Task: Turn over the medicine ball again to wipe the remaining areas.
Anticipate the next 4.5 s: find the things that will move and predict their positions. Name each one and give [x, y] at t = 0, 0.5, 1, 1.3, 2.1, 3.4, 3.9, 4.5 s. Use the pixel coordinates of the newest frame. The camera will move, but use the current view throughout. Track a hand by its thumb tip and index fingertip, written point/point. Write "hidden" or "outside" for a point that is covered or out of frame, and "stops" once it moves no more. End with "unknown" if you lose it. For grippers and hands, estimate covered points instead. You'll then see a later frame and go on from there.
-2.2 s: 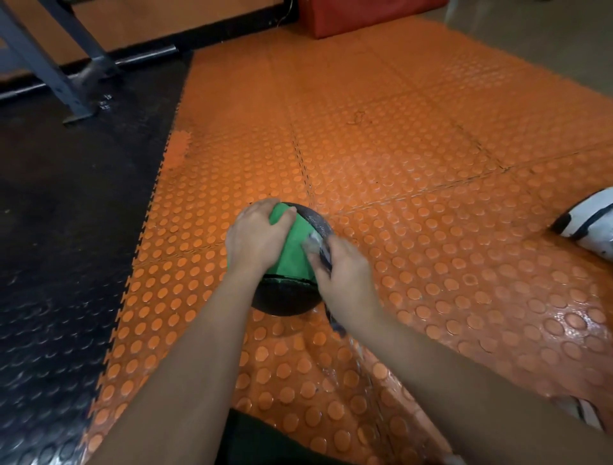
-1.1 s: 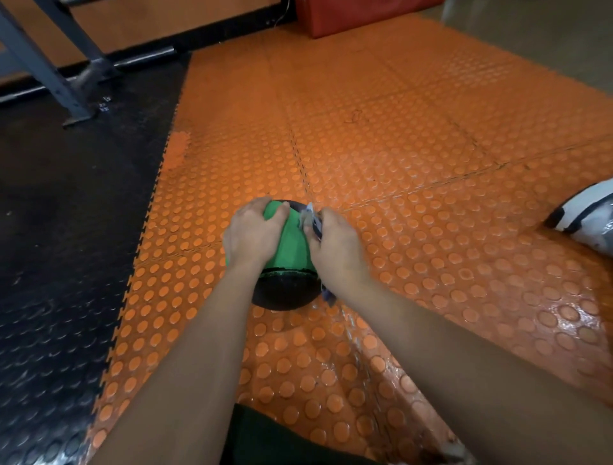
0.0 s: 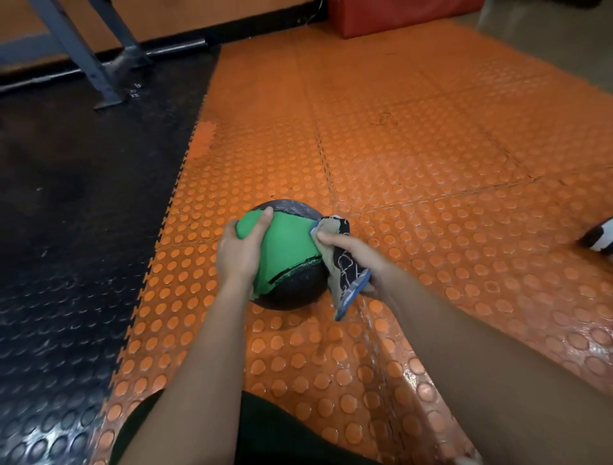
green and black medicine ball: [284, 255] [346, 250] [358, 246] [349, 248] [348, 246] [345, 249] stops
grey and blue patterned cloth: [341, 264] [389, 236] [408, 218] [373, 228] [365, 213] [362, 209] [352, 217] [370, 212]
left hand: [269, 206]/[242, 216] [307, 230]/[312, 236] [371, 244]/[321, 209] [347, 226]/[315, 200] [318, 224]/[307, 203] [317, 232]/[312, 210] [316, 234]/[310, 211] [313, 237]/[307, 213]
right hand: [312, 239]/[311, 258] [344, 222]/[365, 229] [392, 193]/[394, 199] [359, 219]/[362, 217] [350, 199]/[354, 201] [354, 195]/[363, 196] [340, 212]/[348, 209] [356, 197]/[365, 210]

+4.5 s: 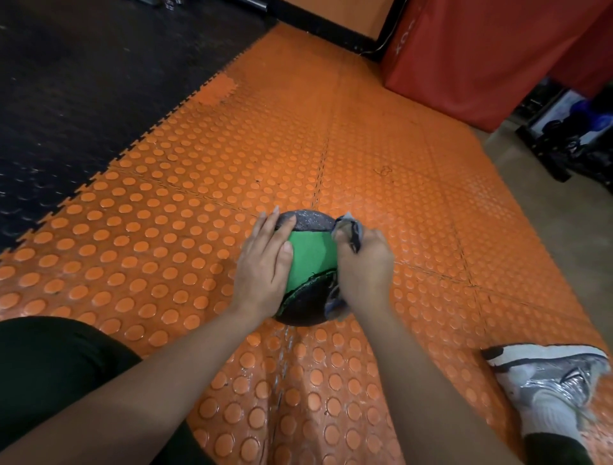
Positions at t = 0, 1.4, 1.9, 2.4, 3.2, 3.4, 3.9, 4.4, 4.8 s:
green and black medicine ball: [306, 268] [306, 271] [286, 267] [279, 263] [273, 266] [272, 264] [271, 266] [273, 264] [278, 264]
grey and blue patterned cloth: [347, 244] [350, 257] [324, 255] [285, 241] [334, 250] [298, 245] [313, 244] [307, 247] [332, 244]
left hand: [286, 240]/[290, 215] [280, 240]/[291, 217] [284, 214]/[273, 185] [263, 212]/[251, 189] [253, 222]/[244, 194] [251, 219]/[242, 193] [250, 220]/[243, 195] [252, 213]/[250, 196] [258, 217]/[255, 197]
right hand: [343, 225]/[342, 240] [334, 233]/[338, 239] [313, 235]/[319, 233] [279, 229]/[285, 233] [332, 219]/[335, 227] [293, 218]/[295, 230] [310, 218]/[312, 223] [302, 219]/[300, 230] [333, 215]/[333, 224]

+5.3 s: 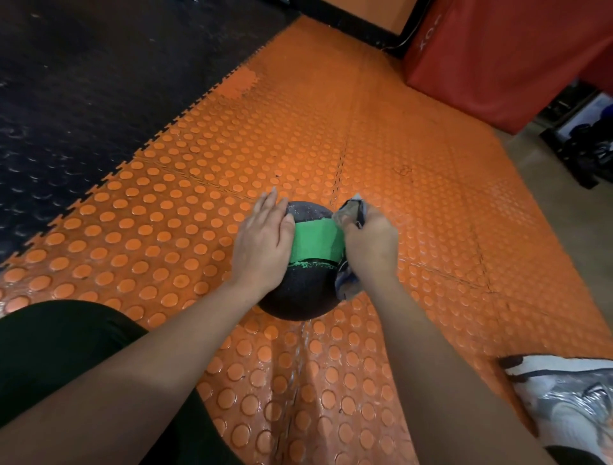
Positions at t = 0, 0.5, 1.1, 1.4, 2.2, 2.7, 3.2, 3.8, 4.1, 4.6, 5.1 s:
green and black medicine ball: [303, 261] [305, 260] [294, 260] [343, 280] [355, 305] [332, 301] [335, 299] [339, 302] [340, 302] [340, 301] [334, 294]
grey and blue patterned cloth: [350, 238] [339, 240] [349, 249] [361, 252] [412, 286] [368, 288] [368, 262] [372, 259] [378, 259] [389, 268] [379, 258]
left hand: [289, 215]/[286, 192] [293, 212]/[290, 192] [281, 211]/[228, 201] [304, 238]/[285, 247] [363, 252]/[353, 208] [337, 237]/[322, 203] [342, 239]/[332, 205] [342, 240]/[334, 209] [343, 242]/[336, 210] [327, 240]/[323, 206] [317, 232]/[315, 200]
right hand: [348, 206]/[349, 217] [333, 215]/[332, 219] [336, 222]/[330, 224] [345, 214]/[346, 222] [419, 266]/[409, 274] [360, 283]/[360, 266] [363, 245]/[369, 247] [367, 238]/[372, 247] [373, 238]/[381, 243] [384, 242]/[392, 251] [379, 233]/[383, 240]

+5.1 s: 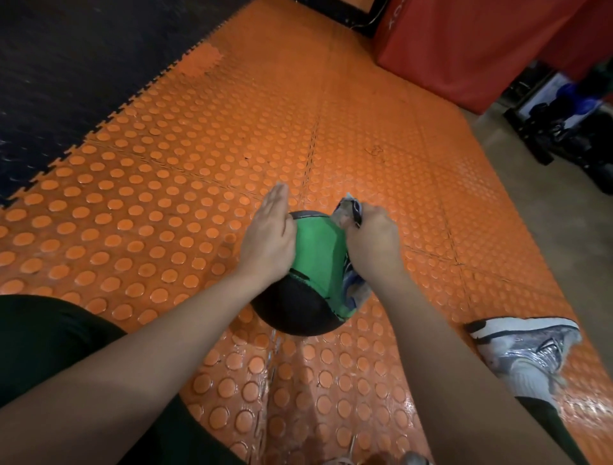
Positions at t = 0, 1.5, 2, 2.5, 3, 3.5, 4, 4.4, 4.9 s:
green and black medicine ball: [306, 273] [301, 262] [297, 255] [296, 254] [293, 253] [290, 251] [299, 262] [295, 257] [301, 261]
grey and blue patterned cloth: [350, 235] [325, 261] [338, 246] [341, 239] [364, 260] [347, 217] [351, 241] [333, 230] [358, 216]
left hand: [286, 211]/[283, 179] [313, 206]/[299, 176] [296, 203]/[289, 179] [293, 204]/[297, 188] [283, 201]/[290, 188] [291, 195]/[278, 176] [310, 221]/[294, 185] [306, 189]/[292, 168] [314, 197]/[307, 178]
right hand: [349, 210]/[353, 217] [317, 256]/[312, 242] [324, 234]/[323, 228] [326, 228]/[325, 220] [351, 242]/[347, 239] [336, 201]/[341, 198] [353, 228]/[339, 244] [317, 221]/[333, 205] [357, 209]/[339, 240]

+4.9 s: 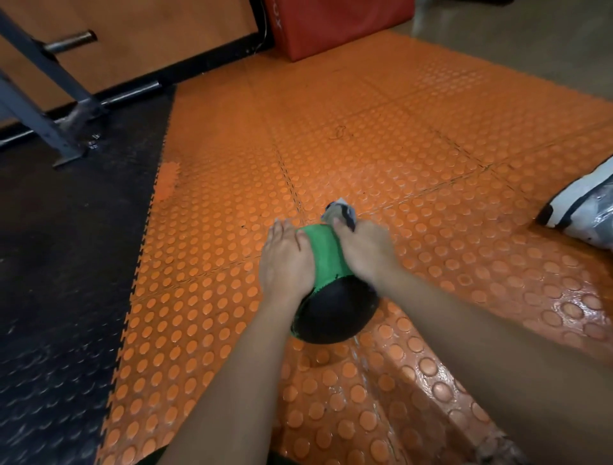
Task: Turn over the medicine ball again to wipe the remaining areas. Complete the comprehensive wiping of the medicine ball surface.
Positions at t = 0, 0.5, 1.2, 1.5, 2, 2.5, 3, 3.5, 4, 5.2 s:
green and black medicine ball: [328, 284] [323, 291] [329, 297] [335, 298] [338, 294] [340, 296] [344, 298] [343, 298] [350, 295] [357, 286]
grey and blue patterned cloth: [340, 217] [338, 223] [362, 202] [330, 216] [340, 216] [331, 216] [370, 220] [339, 224] [392, 210] [355, 213]
left hand: [297, 229]/[284, 215] [291, 252]/[281, 229] [300, 265]/[286, 233] [308, 266]/[294, 232] [319, 250]/[302, 218] [327, 262]/[308, 225] [332, 268]/[302, 224] [333, 267]/[290, 221] [360, 265]/[265, 218] [383, 243]/[309, 177]
right hand: [334, 212]/[341, 246] [331, 227]/[333, 246] [370, 182]/[351, 201] [331, 212]/[339, 244] [338, 209]/[359, 236] [327, 215]/[345, 247] [368, 196]/[365, 218] [336, 216]/[351, 249] [385, 193]/[382, 206] [344, 213]/[345, 231]

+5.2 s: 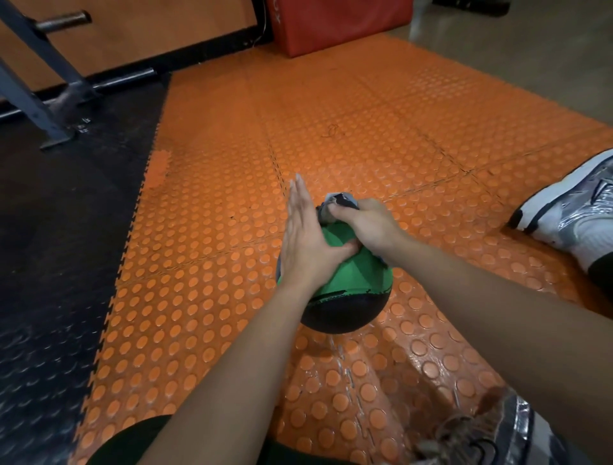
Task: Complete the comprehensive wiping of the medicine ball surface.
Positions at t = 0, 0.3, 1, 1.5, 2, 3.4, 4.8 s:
green and black medicine ball: [335, 275] [339, 279] [283, 283] [289, 282] [293, 272] [293, 265] [289, 256]
grey and blue patterned cloth: [337, 207] [380, 204] [364, 244] [325, 209] [304, 271] [303, 261] [298, 244]
left hand: [362, 236]/[295, 170] [363, 253]/[305, 181] [281, 227]/[272, 212] [289, 222]/[284, 223] [281, 219]/[280, 232] [277, 204]/[264, 221] [269, 198]/[262, 212]
right hand: [327, 206]/[327, 224] [382, 171]/[372, 188] [368, 205]/[359, 231] [319, 182]/[319, 221] [293, 318]/[286, 267] [293, 275]/[291, 260] [300, 242]/[304, 232]

